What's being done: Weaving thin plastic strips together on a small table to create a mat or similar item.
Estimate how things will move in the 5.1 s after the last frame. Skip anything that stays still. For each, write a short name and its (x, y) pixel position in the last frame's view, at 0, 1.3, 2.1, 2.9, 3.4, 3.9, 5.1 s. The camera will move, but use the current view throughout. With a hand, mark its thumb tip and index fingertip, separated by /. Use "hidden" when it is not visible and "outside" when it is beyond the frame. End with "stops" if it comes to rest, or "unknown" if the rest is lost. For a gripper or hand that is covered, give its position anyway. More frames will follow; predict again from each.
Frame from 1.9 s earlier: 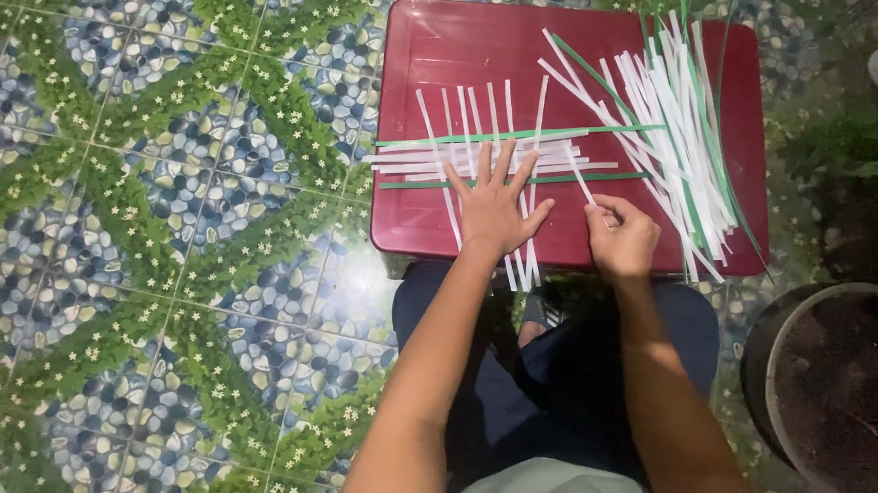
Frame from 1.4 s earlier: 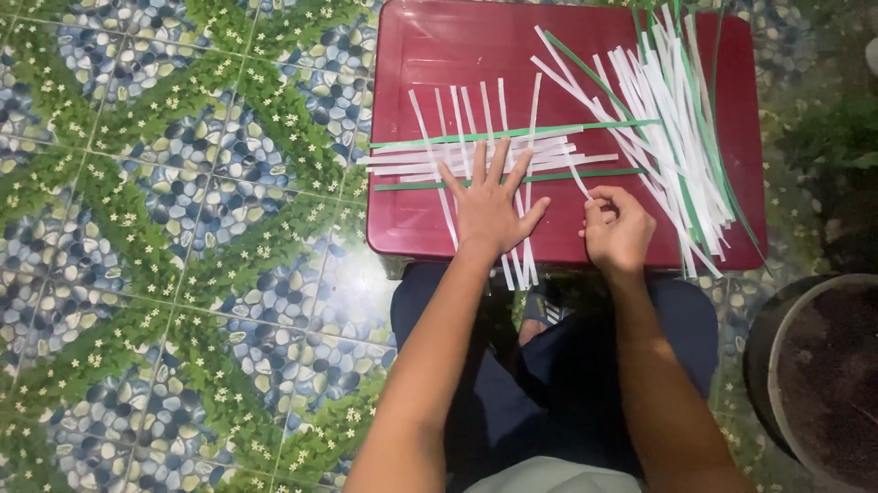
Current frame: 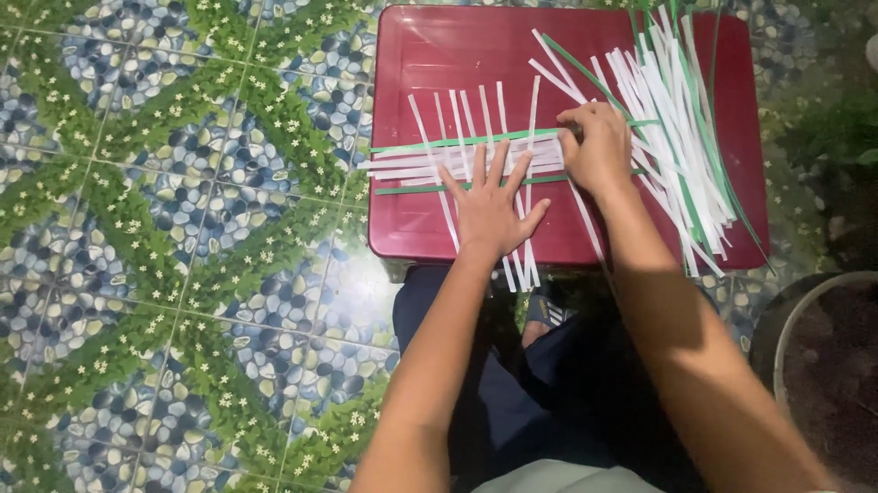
white plastic strip: (589, 227) (590, 229) (591, 225) (562, 220) (565, 228) stops
right hand: (565, 133)/(561, 124) (561, 130)/(557, 130) (577, 209)/(586, 194) (555, 207)/(556, 189) (572, 159)/(573, 155) (555, 146)/(563, 136) (547, 131)/(543, 121)

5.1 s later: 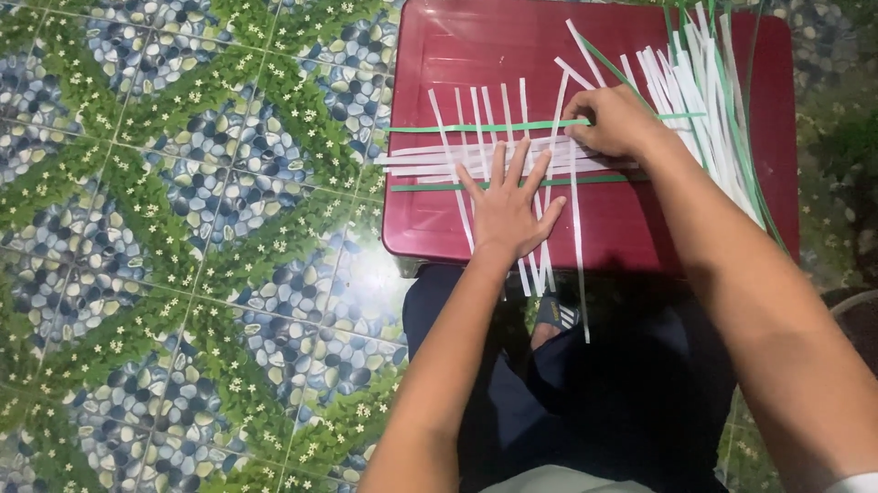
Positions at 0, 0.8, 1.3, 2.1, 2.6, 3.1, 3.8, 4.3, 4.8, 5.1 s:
white plastic strip: (578, 236) (617, 222) (618, 215) (585, 204) (570, 206) (561, 204) stops
left hand: (565, 196)/(549, 148) (564, 196)/(549, 147) (561, 201)/(549, 154) (563, 200)/(549, 156) (562, 199)/(549, 156) (558, 194)/(549, 156) (548, 191)/(536, 150) (545, 193)/(534, 167) (542, 195)/(533, 159) (541, 196)/(535, 154)
right hand: (570, 131)/(567, 120) (570, 129)/(573, 125) (612, 180)/(614, 164) (588, 192)/(585, 179) (569, 190)/(565, 180) (569, 168)/(570, 150) (532, 135)/(521, 106) (501, 132)/(487, 117) (507, 145)/(488, 136) (508, 148)/(491, 136)

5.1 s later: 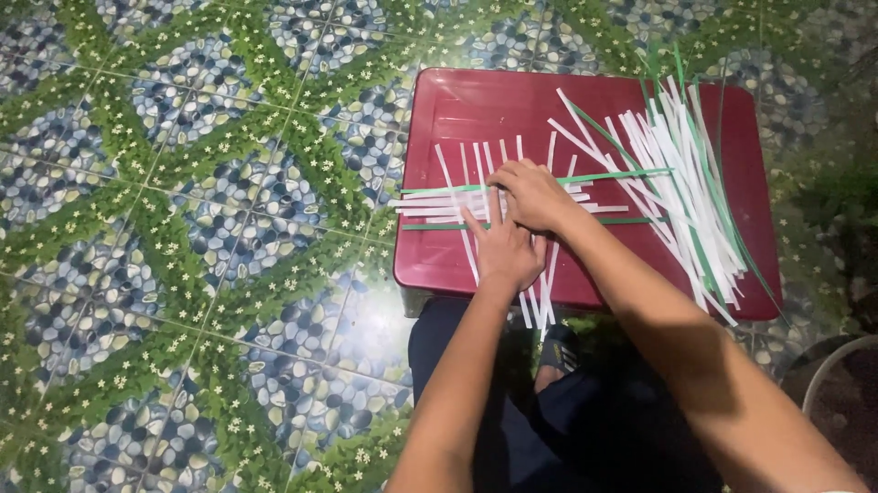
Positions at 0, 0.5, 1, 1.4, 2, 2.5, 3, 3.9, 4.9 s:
left hand: (539, 236)/(532, 200) (547, 232)/(537, 194) (548, 233)/(537, 195) (548, 233)/(538, 196) (547, 228)/(533, 194) (549, 230)/(533, 193) (549, 231)/(534, 193) (545, 231)/(532, 192) (564, 232)/(549, 190)
right hand: (509, 195)/(493, 184) (551, 239)/(556, 187) (558, 240)/(562, 174) (556, 244)/(556, 175) (541, 236)/(539, 180) (564, 247)/(555, 179) (569, 241)/(560, 180) (556, 236)/(548, 176) (563, 234)/(553, 177)

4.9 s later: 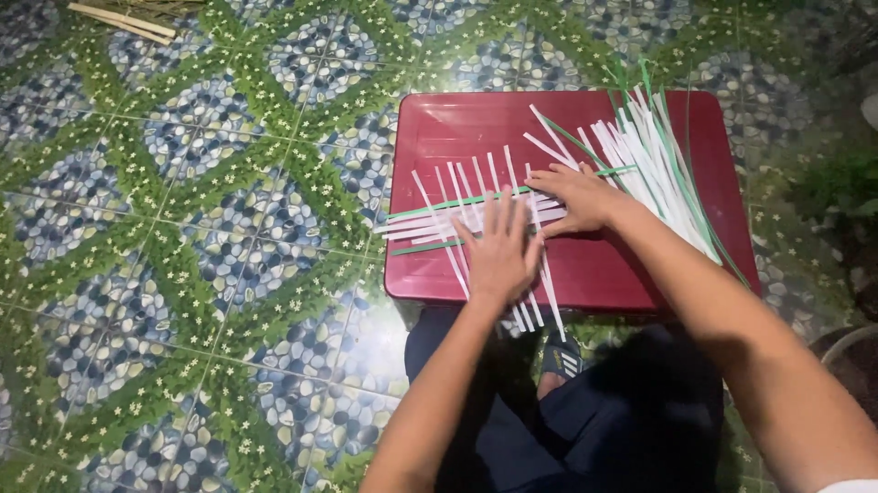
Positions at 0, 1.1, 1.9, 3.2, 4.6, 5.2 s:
left hand: (538, 236)/(522, 198) (512, 215)/(504, 182) (508, 214)/(497, 184) (496, 216)/(495, 193) (491, 218)/(495, 197) (494, 219)/(503, 197)
right hand: (542, 239)/(529, 186) (521, 247)/(509, 191) (520, 246)/(508, 195) (518, 238)/(505, 199) (526, 246)/(510, 192) (552, 256)/(537, 193)

